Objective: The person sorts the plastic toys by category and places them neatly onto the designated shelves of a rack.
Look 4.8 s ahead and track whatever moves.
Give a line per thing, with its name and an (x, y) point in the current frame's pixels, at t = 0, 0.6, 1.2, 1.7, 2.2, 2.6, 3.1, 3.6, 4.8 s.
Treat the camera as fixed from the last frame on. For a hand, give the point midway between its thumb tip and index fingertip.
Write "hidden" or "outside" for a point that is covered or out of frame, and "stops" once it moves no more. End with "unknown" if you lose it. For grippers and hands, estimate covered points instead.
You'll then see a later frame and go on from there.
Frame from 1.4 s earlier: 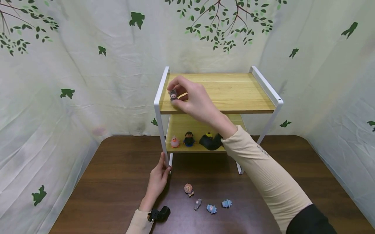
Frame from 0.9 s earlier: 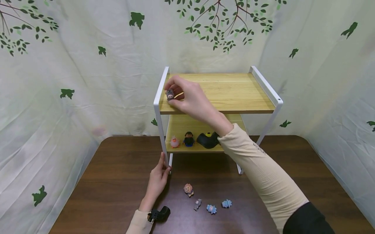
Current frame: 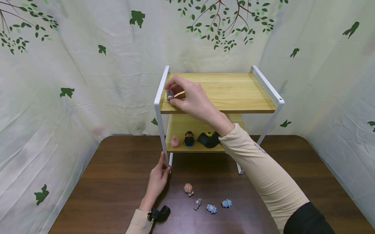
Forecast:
right hand: (162, 96) (172, 94) (187, 101) (196, 107) (202, 113) (203, 122) (202, 135) (198, 149) (191, 168)

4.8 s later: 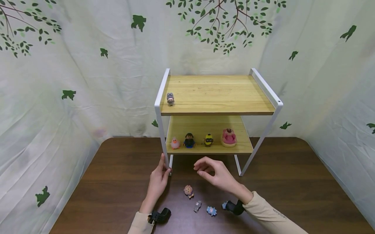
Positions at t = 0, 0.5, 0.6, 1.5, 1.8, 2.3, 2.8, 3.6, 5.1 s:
pink sheep figurine: (189, 191) (189, 191) (189, 191) (189, 191) (188, 191) (188, 191) (189, 192) (192, 191) (199, 174)
right hand: (191, 169) (188, 176) (188, 178) (182, 189) (182, 189) (182, 190) (182, 191) (185, 191) (192, 174)

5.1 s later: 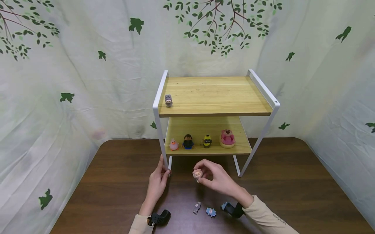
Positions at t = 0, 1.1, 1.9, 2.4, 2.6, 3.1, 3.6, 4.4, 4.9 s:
pink sheep figurine: (197, 175) (199, 165) (201, 159) (203, 152) (203, 150) (204, 143) (204, 138) (204, 127) (203, 121)
right hand: (191, 175) (192, 164) (194, 159) (196, 153) (196, 150) (197, 144) (198, 139) (197, 128) (197, 121)

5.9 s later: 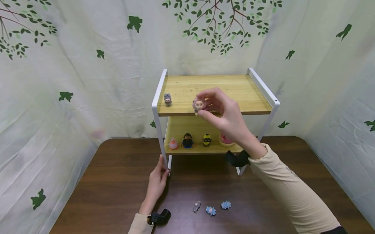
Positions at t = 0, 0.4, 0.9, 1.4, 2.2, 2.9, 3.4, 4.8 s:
pink sheep figurine: (199, 105) (198, 101) (197, 98) (194, 96) (189, 96) stops
right hand: (193, 106) (192, 101) (190, 98) (187, 95) (184, 95) (181, 97) (184, 95) (207, 105)

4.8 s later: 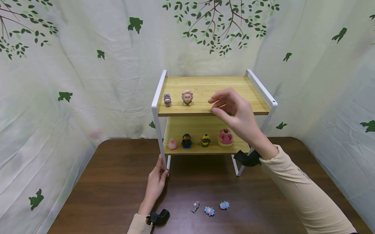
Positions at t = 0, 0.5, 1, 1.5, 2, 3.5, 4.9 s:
right hand: (207, 105) (212, 111) (213, 120) (210, 134) (206, 148) (197, 174) (193, 195)

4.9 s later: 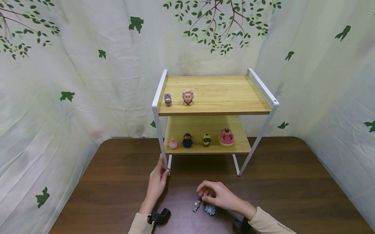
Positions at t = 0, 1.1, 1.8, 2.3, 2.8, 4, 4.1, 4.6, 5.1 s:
slim gray wolf figurine: (196, 206) (198, 205) (197, 207) (198, 203) (200, 198) (207, 176) (208, 174) (210, 168) (212, 162)
right hand: (194, 195) (191, 205) (191, 207) (192, 202) (193, 197) (199, 176) (200, 174) (202, 169) (205, 162)

